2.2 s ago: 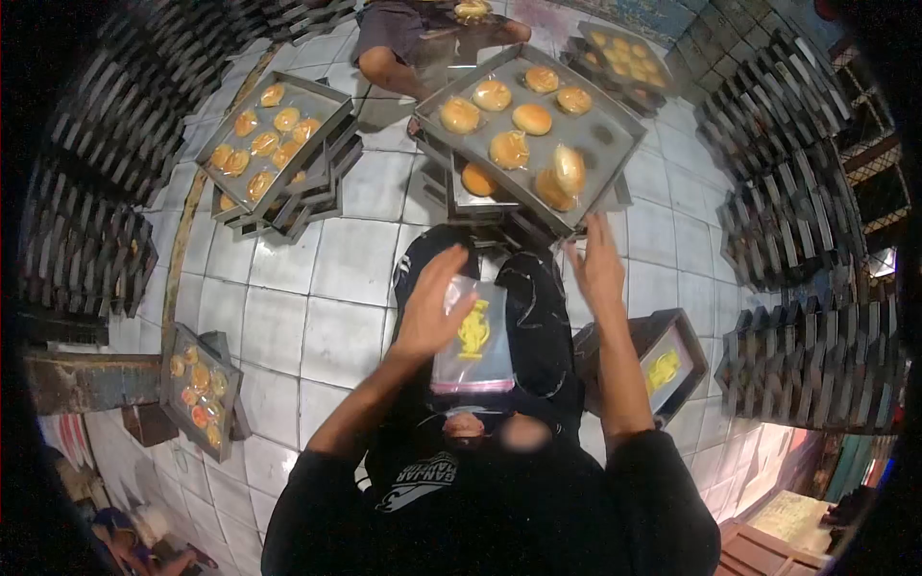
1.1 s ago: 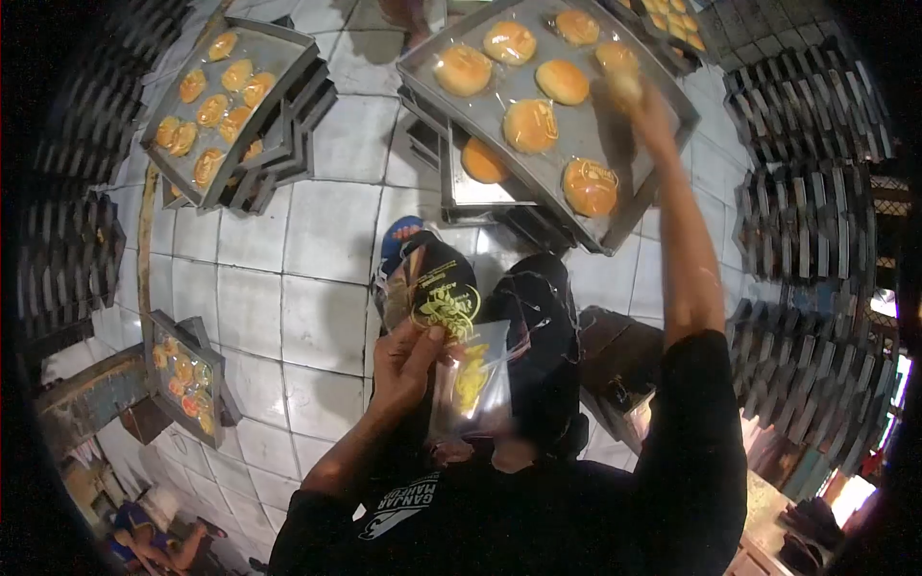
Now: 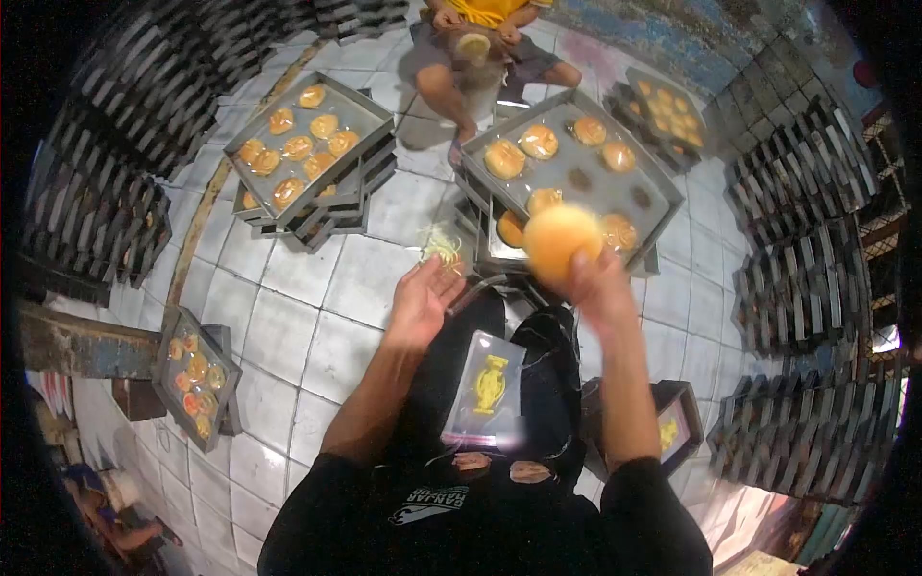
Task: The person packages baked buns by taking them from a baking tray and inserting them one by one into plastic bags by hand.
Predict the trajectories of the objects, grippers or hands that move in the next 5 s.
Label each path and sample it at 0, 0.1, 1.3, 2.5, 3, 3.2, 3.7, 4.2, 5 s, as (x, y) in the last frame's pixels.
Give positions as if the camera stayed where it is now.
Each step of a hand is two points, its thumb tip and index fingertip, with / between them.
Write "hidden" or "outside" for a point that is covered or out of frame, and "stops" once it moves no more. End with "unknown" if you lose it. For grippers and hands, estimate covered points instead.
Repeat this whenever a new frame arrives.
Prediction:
round golden bun: (562, 242) (527, 288) (470, 287) (473, 359) (469, 360) (506, 324) (602, 183) (602, 183) hidden
clear plastic bag with yellow print: (445, 248) (453, 250) (469, 302) (472, 345) (469, 362) (504, 327) (602, 183) (602, 183) hidden
clear plastic bag with yellow print: (488, 387) (488, 387) (488, 387) (488, 387) (488, 387) (488, 387) (488, 387) (500, 394) (443, 294)
left hand: (435, 257)/(445, 257) (443, 252)/(451, 253) (422, 271)/(475, 263) (443, 292)/(459, 301) (431, 355)/(434, 368) (458, 306)/(468, 308) (475, 384)/(479, 364) (486, 397)/(487, 388) (429, 304)/(444, 305)
right hand: (576, 252)/(570, 234) (534, 308)/(541, 279) (462, 377)/(471, 374) (502, 313)/(504, 320) (497, 380)/(489, 390) (534, 353)/(517, 348) (521, 386)/(538, 349) (548, 401)/(551, 396) (504, 246)/(522, 222)

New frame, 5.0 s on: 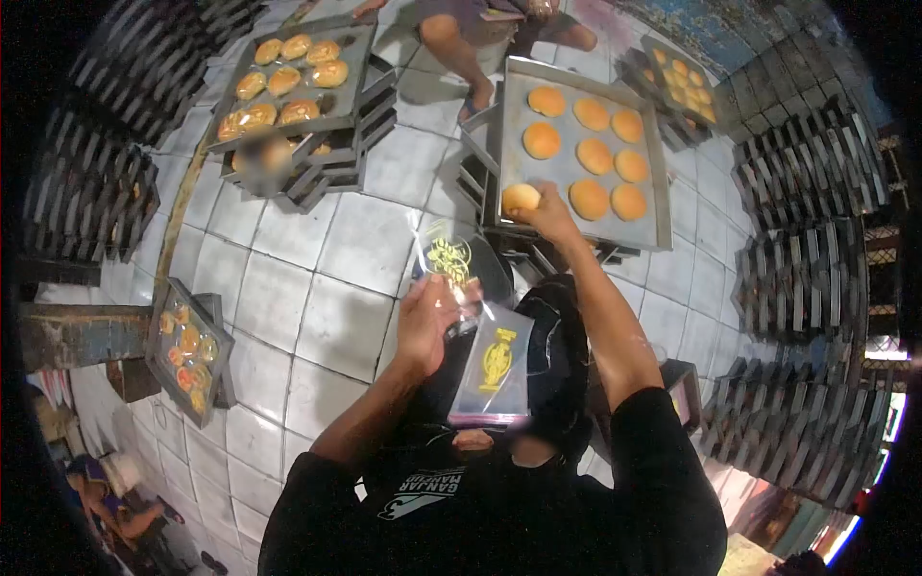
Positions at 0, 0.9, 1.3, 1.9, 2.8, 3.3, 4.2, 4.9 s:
round golden bun: (520, 199) (485, 319) (465, 310) (465, 257) (445, 242) (469, 313) (478, 284) (533, 199)
clear plastic bag with yellow print: (448, 261) (472, 280) (465, 281) (466, 262) (446, 261) (469, 316) (478, 284) (533, 199)
left hand: (437, 277)/(453, 277) (466, 288)/(497, 287) (435, 288)/(475, 280) (437, 273)/(473, 259) (395, 249)/(451, 235) (438, 301)/(482, 295) (420, 282)/(424, 285) (503, 333)/(501, 294)
right hand: (514, 210)/(533, 185) (501, 347)/(505, 325) (487, 349)/(476, 331) (481, 319)/(466, 282) (469, 361)/(483, 362) (493, 374)/(506, 352) (538, 278)/(536, 307) (565, 294)/(578, 269)

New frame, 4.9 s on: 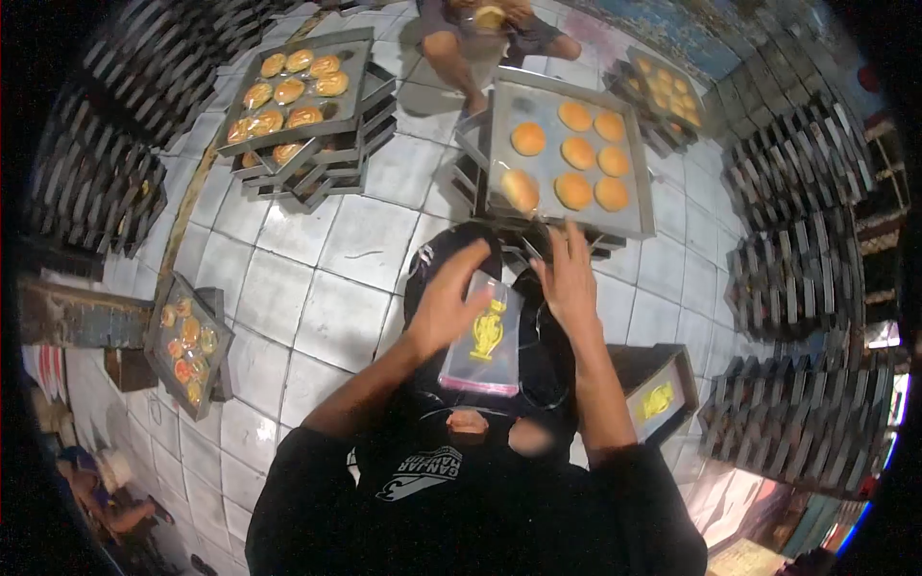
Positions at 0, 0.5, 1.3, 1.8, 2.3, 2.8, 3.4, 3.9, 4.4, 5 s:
round golden bun: (573, 190) (573, 190) (574, 192) (529, 271) (582, 454) (620, 451) (579, 445) (499, 287) (456, 274) (469, 235)
clear plastic bag with yellow print: (486, 334) (525, 322) (463, 212) (484, 207) (557, 284) (559, 321) (477, 316) (487, 252) (460, 251) (469, 240)
left hand: (489, 289)/(486, 253) (491, 334)/(495, 334) (443, 227)/(457, 240) (482, 206)/(487, 217) (518, 419)/(547, 332) (489, 450)/(518, 338) (448, 386)/(469, 337) (468, 249)/(500, 249) (448, 244)/(472, 243) (453, 229)/(470, 220)
right hand: (546, 256)/(556, 233) (579, 299)/(576, 291) (564, 204)/(581, 192) (542, 291)/(549, 276) (574, 430)/(611, 417) (528, 514)/(621, 516) (533, 480)/(571, 466) (518, 305)/(523, 297) (473, 316)/(468, 274) (481, 283)/(474, 249)

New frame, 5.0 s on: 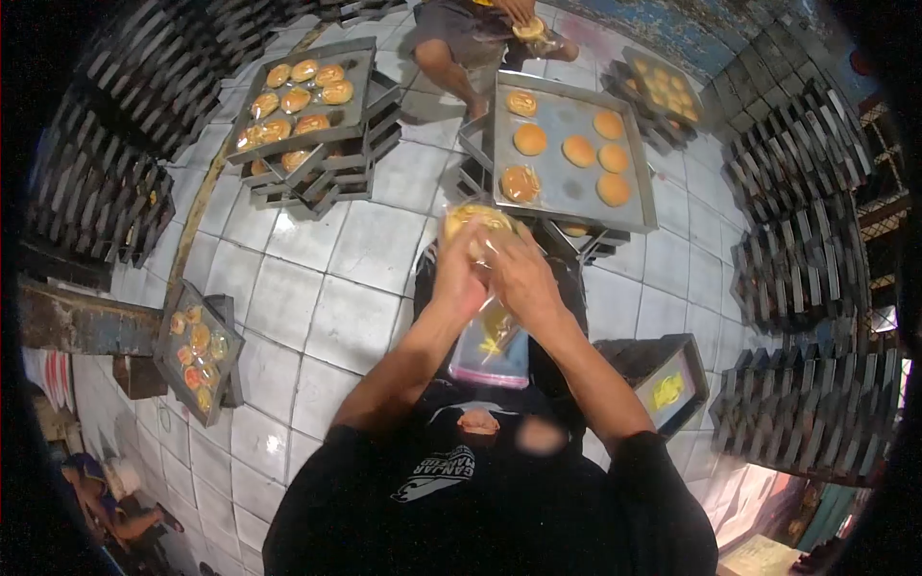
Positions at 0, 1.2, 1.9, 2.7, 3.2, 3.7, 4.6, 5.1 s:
round golden bun: (477, 228) (471, 276) (478, 246) (487, 273) (564, 182) stops
round golden bun: (612, 189) (612, 189) (612, 189) (612, 189) (612, 189) (612, 189) (601, 190) (553, 249)
clear plastic bag with yellow print: (477, 232) (471, 276) (478, 246) (487, 275) (564, 182) stops
clear plastic bag with yellow print: (493, 340) (493, 340) (493, 340) (493, 340) (493, 340) (492, 258) (493, 223) (507, 189)
left hand: (461, 221)/(478, 212) (432, 238)/(450, 226) (425, 245)/(434, 251) (444, 263)/(442, 277) (484, 314)/(492, 291) (485, 274)/(486, 287) (481, 238)/(489, 246) (505, 195)/(517, 203)
right hand: (491, 272)/(482, 238) (498, 290)/(505, 264) (526, 235)/(527, 260) (516, 289)/(503, 296) (538, 305)/(550, 273) (601, 243)/(604, 239) (596, 192)/(615, 185) (552, 278)/(567, 248)

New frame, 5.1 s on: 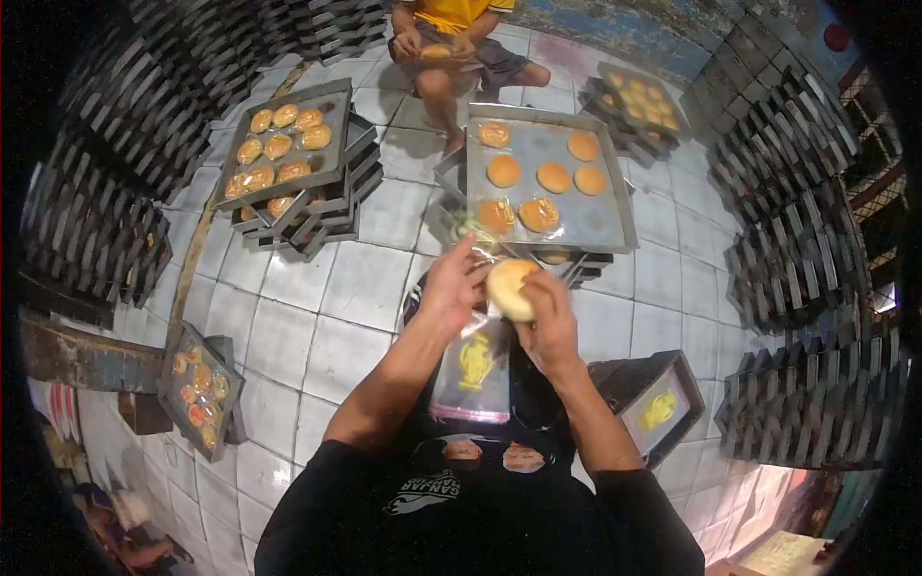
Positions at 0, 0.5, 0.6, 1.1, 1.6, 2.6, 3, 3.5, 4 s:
round golden bun: (513, 288) (462, 270) (450, 267) (440, 247) (414, 266) (458, 295) (473, 294) (589, 220) (589, 220)
clear plastic bag with yellow print: (470, 230) (462, 266) (451, 264) (441, 254) (415, 272) (458, 294) (475, 298) (589, 220) (589, 220)
clear plastic bag with yellow print: (474, 363) (474, 363) (474, 363) (474, 363) (474, 363) (474, 363) (474, 363) (474, 363) (453, 275)
left hand: (466, 237)/(481, 242) (439, 285)/(456, 268) (434, 264)/(451, 246) (394, 239)/(436, 230) (387, 261)/(421, 248) (404, 263)/(413, 277) (423, 292)/(431, 299) (454, 349)/(462, 330) (441, 289)/(452, 297)
right hand: (516, 316)/(524, 287) (462, 316)/(455, 281) (463, 304)/(455, 271) (441, 417)/(448, 410) (464, 369)/(479, 353) (486, 253)/(492, 277) (498, 313)/(486, 317) (518, 347)/(529, 316) (573, 243)/(583, 241)

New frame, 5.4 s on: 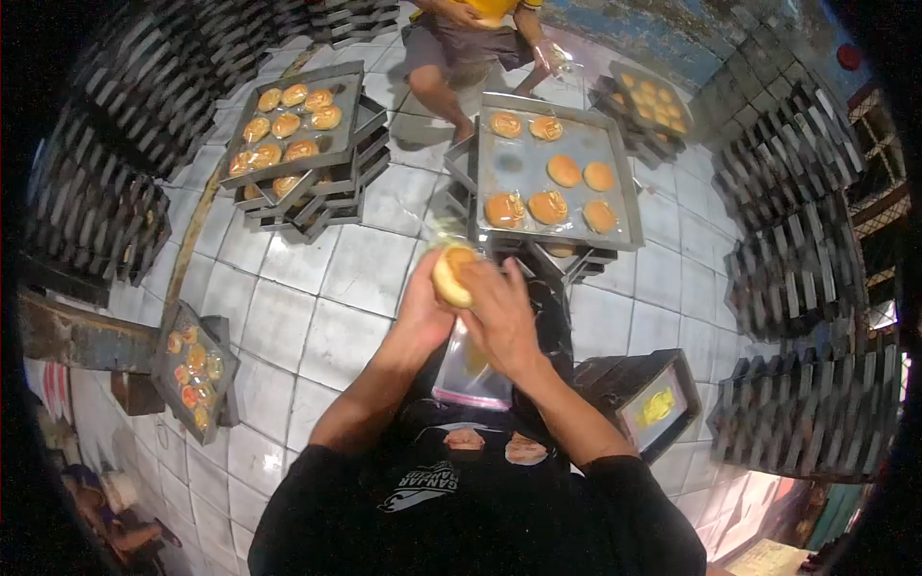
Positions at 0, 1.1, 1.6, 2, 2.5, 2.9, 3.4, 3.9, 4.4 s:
round golden bun: (457, 275) (444, 253) (435, 257) (444, 257) (440, 258) (462, 294) (470, 303) (463, 298) (468, 310)
clear plastic bag with yellow print: (451, 245) (442, 262) (435, 265) (443, 267) (441, 268) (462, 298) (469, 292) (464, 289) (468, 314)
left hand: (438, 245)/(465, 246) (403, 243)/(446, 233) (397, 242)/(435, 234) (406, 244)/(448, 238) (404, 246)/(443, 238) (426, 267)/(470, 269) (453, 249)/(460, 256) (415, 260)/(423, 274) (429, 300)/(437, 315)
right hand: (468, 312)/(463, 276) (433, 321)/(450, 321) (450, 374)/(459, 371) (450, 323)/(455, 309) (444, 327)/(450, 317) (486, 316)/(490, 288) (492, 262)/(498, 267) (505, 260)/(508, 285) (495, 333)/(488, 343)

